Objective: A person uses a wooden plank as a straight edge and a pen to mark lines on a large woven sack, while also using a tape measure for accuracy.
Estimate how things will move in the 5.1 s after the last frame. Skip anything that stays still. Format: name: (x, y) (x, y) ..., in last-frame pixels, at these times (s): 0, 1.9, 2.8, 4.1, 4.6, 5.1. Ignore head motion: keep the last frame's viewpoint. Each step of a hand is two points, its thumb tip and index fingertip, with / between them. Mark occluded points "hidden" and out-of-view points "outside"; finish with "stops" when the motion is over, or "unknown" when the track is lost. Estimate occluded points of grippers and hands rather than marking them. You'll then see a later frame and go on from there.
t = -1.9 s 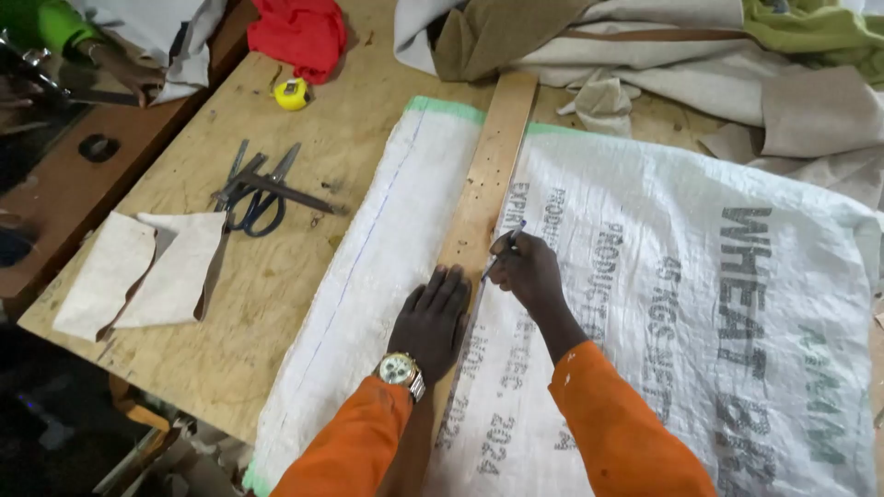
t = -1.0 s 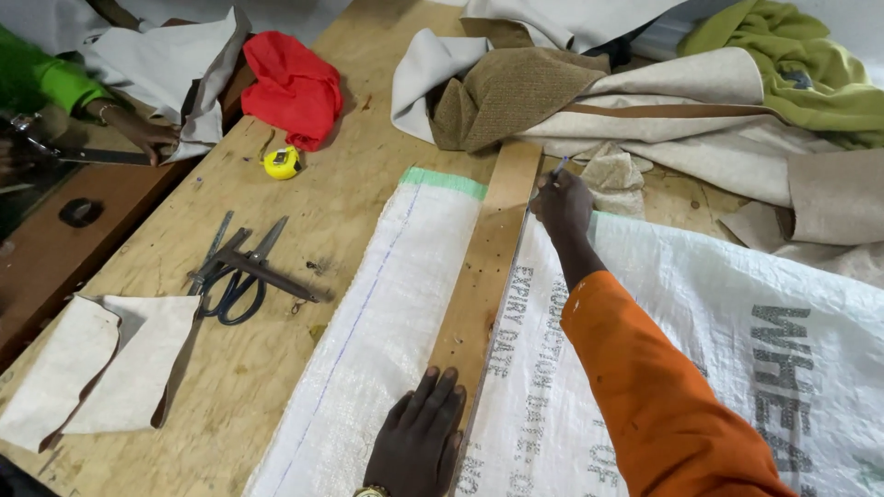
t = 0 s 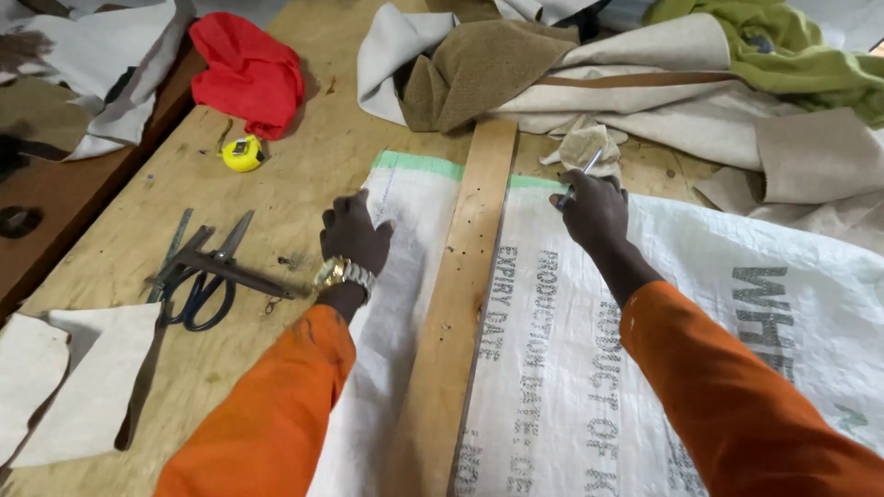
wooden plank: (450, 324) (450, 324) (450, 324) (425, 350) (428, 347) (432, 345)
blue ballpoint pen: (581, 177) hidden outside outside outside outside
white woven wheat bran sack: (587, 393) (607, 369) (628, 396) (625, 412) stops
left hand: (390, 227)/(364, 194) (422, 159)/(393, 141) outside/(307, 478) outside outside outside

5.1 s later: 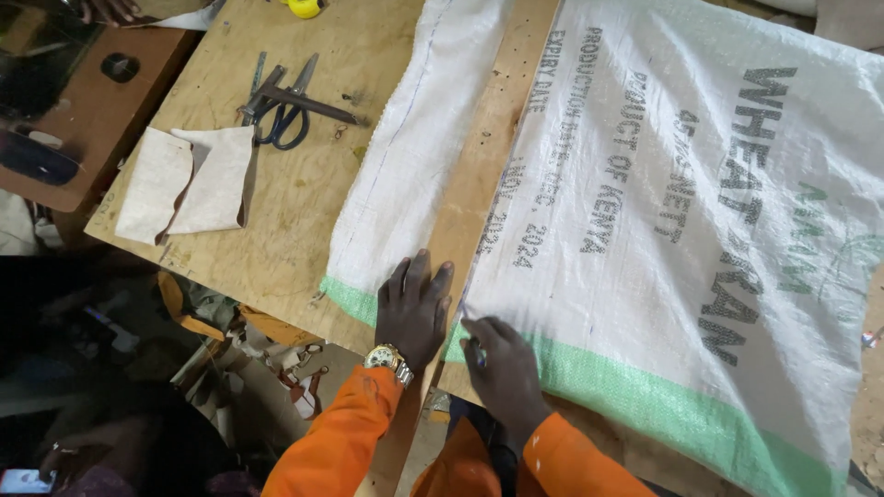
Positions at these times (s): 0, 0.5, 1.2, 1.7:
blue ballpoint pen: (474, 342) (454, 380) (460, 317) (472, 328)
right hand: (466, 340)/(461, 325) (449, 367)/(444, 359) (454, 321)/(452, 318) (461, 329)/(456, 320)

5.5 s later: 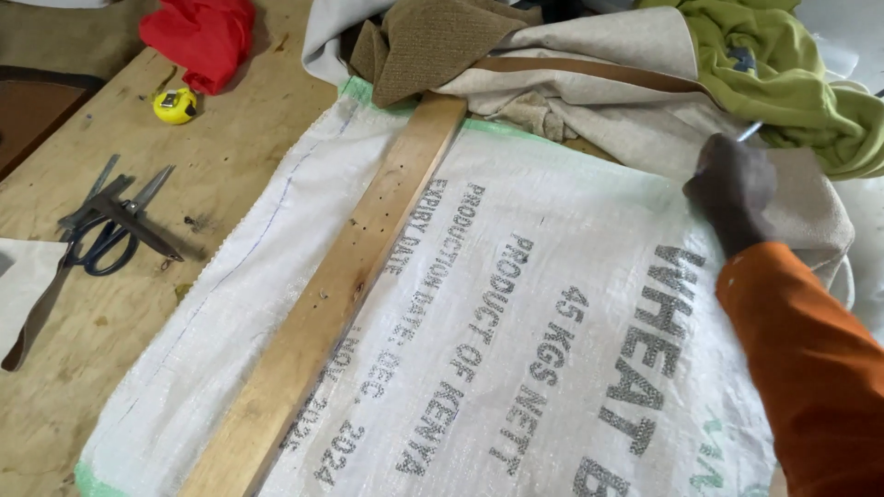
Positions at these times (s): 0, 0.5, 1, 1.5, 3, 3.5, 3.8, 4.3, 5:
wooden plank: (338, 283) (338, 283) (338, 283) (338, 283) (407, 305) (438, 301) (437, 307) (446, 310) (448, 313)
blue ballpoint pen: (740, 139) (655, 157) (514, 342) (556, 371) outside outside outside outside outside
white woven wheat bran sack: (490, 345) (490, 353) (476, 358) (479, 369) (469, 375) stops
right hand: (712, 183)/(702, 172) (627, 196)/(628, 186) (469, 395)/(487, 327) (504, 408)/(532, 348) outside outside outside outside outside

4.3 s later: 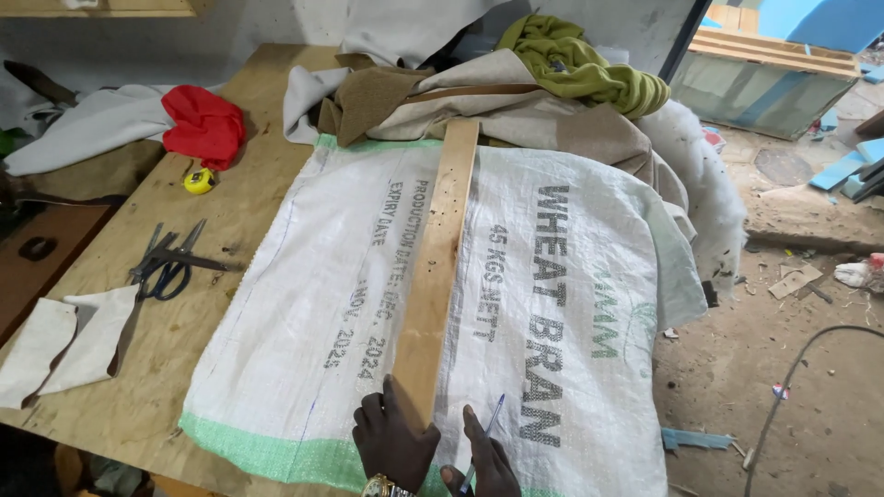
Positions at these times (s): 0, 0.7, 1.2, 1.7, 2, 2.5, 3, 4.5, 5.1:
wooden plank: (430, 297) (431, 300) (431, 299) (428, 299) (430, 299) (429, 298) (430, 297) (436, 285) (441, 275)
blue ballpoint pen: (485, 435) (474, 412) (486, 443) (483, 451) (483, 451) (482, 448) (480, 449) (473, 412) (492, 364)
left hand: (433, 430)/(383, 378) (431, 436)/(381, 386) (433, 433)/(382, 381) (425, 430)/(375, 378) (430, 430)/(380, 379) (430, 431)/(384, 374) (427, 408)/(376, 364) (461, 298)/(437, 254) (465, 256)/(453, 228)
right hand: (443, 458)/(468, 412) (434, 440)/(456, 390) (447, 487)/(463, 429) outside/(458, 444) outside/(458, 444) outside/(457, 441) outside/(455, 439) (451, 461)/(452, 404) (453, 394)/(455, 365)

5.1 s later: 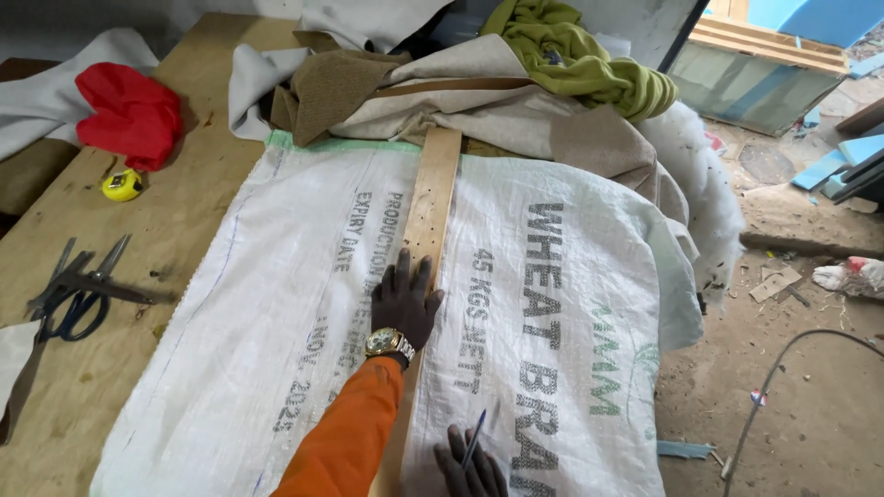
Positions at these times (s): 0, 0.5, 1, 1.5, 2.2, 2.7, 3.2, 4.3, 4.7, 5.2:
wooden plank: (416, 290) (413, 267) (415, 255) (414, 255) (414, 254) (415, 251) (413, 254) (409, 264) (407, 269) (406, 282)
blue ballpoint pen: (472, 442) (486, 266) (466, 151) (457, 172) (464, 159) (465, 153) (459, 155) (441, 271) (429, 330) (424, 399)
left hand: (441, 292)/(427, 259) (423, 272)/(419, 240) (425, 269)/(419, 234) (423, 266)/(419, 235) (422, 267)/(417, 237) (423, 267)/(418, 236) (421, 264)/(417, 234) (418, 269)/(413, 240) (420, 270)/(414, 240) (413, 275)/(409, 252)
right hand: (426, 483)/(427, 446) (470, 259)/(466, 254) (465, 149)/(463, 152) (458, 163)/(453, 171) (469, 148)/(462, 154) (474, 139)/(465, 145) (455, 152)/(452, 153) (441, 266)/(435, 269) (430, 327)/(423, 332) (422, 402)/(415, 398)

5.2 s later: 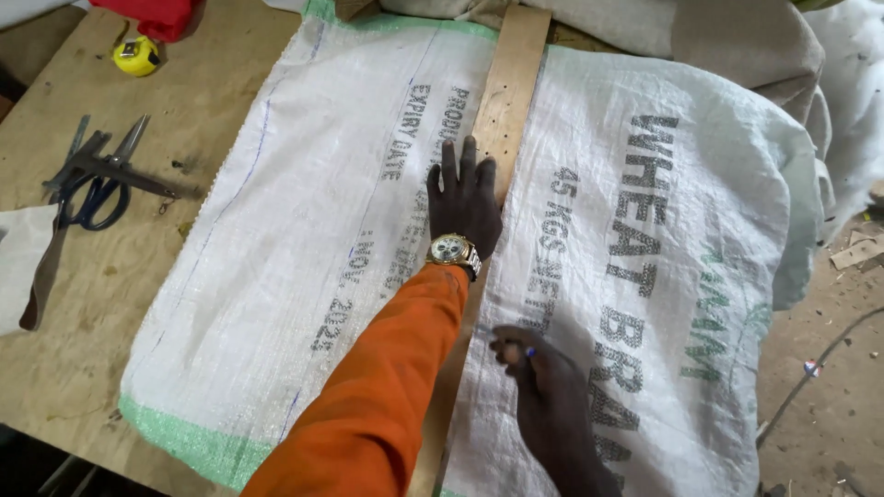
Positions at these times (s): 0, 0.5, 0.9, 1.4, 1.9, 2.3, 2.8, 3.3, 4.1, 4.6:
wooden plank: (479, 200) (475, 223) (460, 255) (461, 275) (461, 267) (461, 271) (459, 274) (461, 272) (463, 267) (458, 253)
blue ballpoint pen: (510, 342) (491, 413) outside outside outside outside outside outside (479, 477) (477, 366)
left hand: (487, 192)/(488, 161) (493, 192)/(484, 185) (476, 275)/(479, 239) (459, 273)/(465, 252) (448, 318)/(452, 288) (455, 344)/(456, 305) (454, 346)/(456, 309) (456, 345)/(458, 310) (457, 344)/(459, 309) (458, 338)/(454, 308)
right hand: (513, 347)/(492, 338) (488, 418)/(475, 397) outside outside outside outside outside outside (492, 482)/(472, 471) (471, 376)/(472, 353)

